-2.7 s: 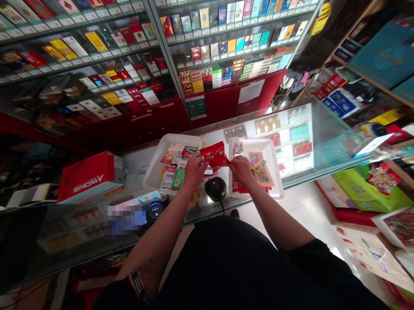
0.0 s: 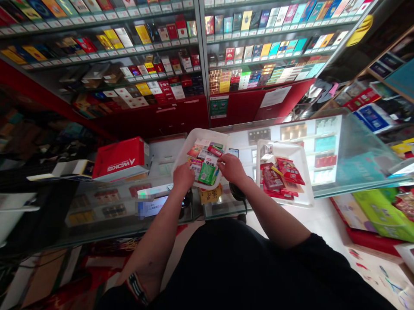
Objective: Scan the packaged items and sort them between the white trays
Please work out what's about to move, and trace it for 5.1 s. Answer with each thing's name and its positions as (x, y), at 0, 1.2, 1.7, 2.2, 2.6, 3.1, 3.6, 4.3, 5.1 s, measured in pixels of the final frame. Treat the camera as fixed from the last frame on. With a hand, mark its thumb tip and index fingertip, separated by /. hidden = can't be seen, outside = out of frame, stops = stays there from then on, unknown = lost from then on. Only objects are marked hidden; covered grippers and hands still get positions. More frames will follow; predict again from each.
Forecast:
green snack packet: (208, 171) (207, 160) (219, 156) (231, 156) (240, 158) (243, 159) (245, 160) (248, 157) (248, 163)
left hand: (192, 169)/(192, 166) (199, 164)/(201, 163) (215, 164)/(214, 163) (221, 155)/(218, 156) (230, 157)/(228, 162) (234, 156)/(233, 159) (240, 160)/(235, 158) (243, 156)/(238, 155) (234, 165)/(237, 166)
right hand: (219, 163)/(217, 164) (211, 161)/(212, 162) (224, 156)/(227, 156) (239, 156)/(240, 157) (255, 154)/(253, 162) (263, 162)/(257, 157) (264, 157)/(261, 155) (268, 156)/(267, 153) (266, 158)/(263, 160)

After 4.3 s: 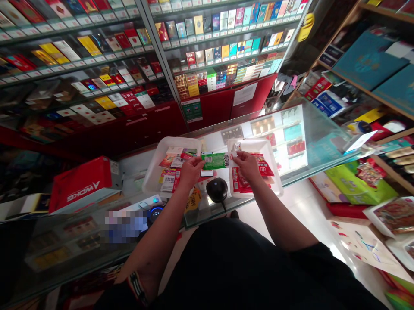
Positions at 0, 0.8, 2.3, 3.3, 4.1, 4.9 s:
green snack packet: (215, 161) (218, 166) (249, 163) (244, 159) (248, 157) (248, 157)
left hand: (207, 161)/(205, 160) (205, 170)/(208, 170) (250, 175)/(251, 171) (228, 174)/(230, 174) (181, 186)/(181, 181) (179, 178)/(180, 178)
right hand: (231, 157)/(232, 154) (234, 159)/(232, 161) (269, 153)/(266, 155) (257, 157)/(254, 157) (190, 173)/(188, 174) (180, 178)/(182, 178)

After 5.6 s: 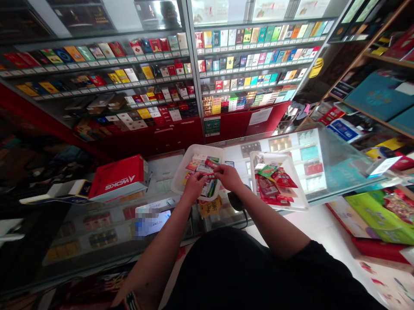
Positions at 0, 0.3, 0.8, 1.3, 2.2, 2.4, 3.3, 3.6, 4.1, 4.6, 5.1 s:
thin red snack stick packet: (209, 176) (218, 178) (230, 174) (236, 165) (238, 169) (238, 170) (237, 173) (236, 177) (235, 179) (247, 173) (269, 179)
left hand: (209, 176)/(208, 176) (216, 173)/(213, 175) (233, 167)/(229, 171) (238, 168)/(236, 162) (234, 171)/(234, 169) (235, 170)/(233, 170) (230, 174)/(232, 175) (226, 178)/(231, 178) (226, 180)/(230, 179) (238, 174)/(240, 175) (268, 189)/(269, 189)
right hand: (216, 174)/(214, 173) (224, 175)/(223, 174) (232, 173)/(231, 173) (239, 167)/(238, 166) (246, 167)/(243, 168) (247, 169)/(244, 168) (246, 170)/(244, 171) (247, 173)/(244, 174) (247, 173)/(244, 174) (256, 169)/(253, 170) (273, 173)/(268, 173)

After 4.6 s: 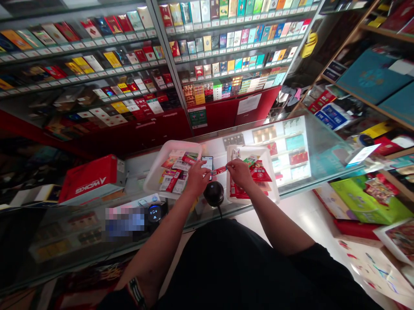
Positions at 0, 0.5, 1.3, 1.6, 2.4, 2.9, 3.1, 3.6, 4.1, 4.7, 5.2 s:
thin red snack stick packet: (218, 171) (240, 176) (241, 176) hidden hidden hidden hidden hidden hidden hidden hidden
white and dark red snack packet: (169, 181) (169, 181) (169, 181) (169, 181) (169, 181) (169, 182) (168, 182) (163, 178) (166, 180) (197, 177) (203, 171)
left hand: (209, 173)/(211, 173) (237, 187)/(239, 187) (242, 187)/(242, 189) (216, 185)/(217, 188) (165, 183)/(164, 178) (163, 180)/(166, 176) (163, 177)/(166, 170) (162, 175)/(166, 165) (170, 184)/(172, 177) (189, 180)/(187, 178) (196, 177)/(191, 175)
right hand: (228, 166)/(225, 167) (246, 169)/(241, 170) (245, 170)/(242, 171) (229, 171)/(227, 173) (185, 175)/(184, 178) (178, 179)/(177, 182) (177, 180)/(177, 181) (172, 175)/(167, 171) (178, 179)/(177, 180) (207, 173)/(204, 167) (213, 160)/(216, 174)

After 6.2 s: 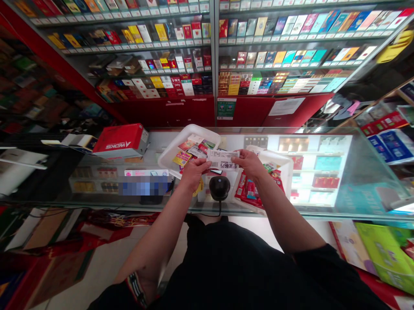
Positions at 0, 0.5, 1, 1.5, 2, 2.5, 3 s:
white and dark red snack packet: (222, 160) (221, 160) (223, 161) (225, 162) (243, 165) (262, 176) (257, 184)
left hand: (214, 162)/(210, 162) (210, 164)/(209, 165) (210, 166)/(212, 168) (211, 164)/(213, 166) (228, 168)/(230, 169) (250, 184)/(253, 185) (251, 185)/(253, 186)
right hand: (230, 159)/(232, 155) (233, 156)/(234, 161) (236, 160)/(234, 162) (239, 159)/(236, 162) (257, 161)/(253, 158) (273, 170)/(267, 167) (273, 166)/(268, 163)

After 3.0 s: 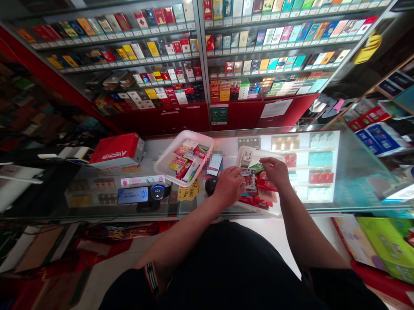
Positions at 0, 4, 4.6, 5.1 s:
small white and red box: hidden (175, 147) (185, 152) (201, 157)
left hand: (244, 183)/(246, 184) (170, 152)/(173, 148) (185, 158)/(185, 153) (199, 161)/(196, 156)
right hand: (264, 164)/(259, 162) (177, 144)/(176, 143) (194, 157)/(193, 148) (209, 162)/(207, 158)

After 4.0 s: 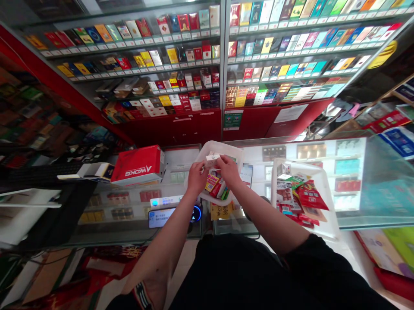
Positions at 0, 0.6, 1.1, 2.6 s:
small white and red box: (212, 162) (228, 169) (248, 175) (263, 182)
left hand: (207, 168)/(209, 162) (230, 175)/(226, 169) (249, 180)/(240, 173) (257, 185)/(257, 177)
right hand: (217, 159)/(214, 158) (240, 174)/(237, 164) (258, 180)/(255, 175) (272, 172)/(266, 183)

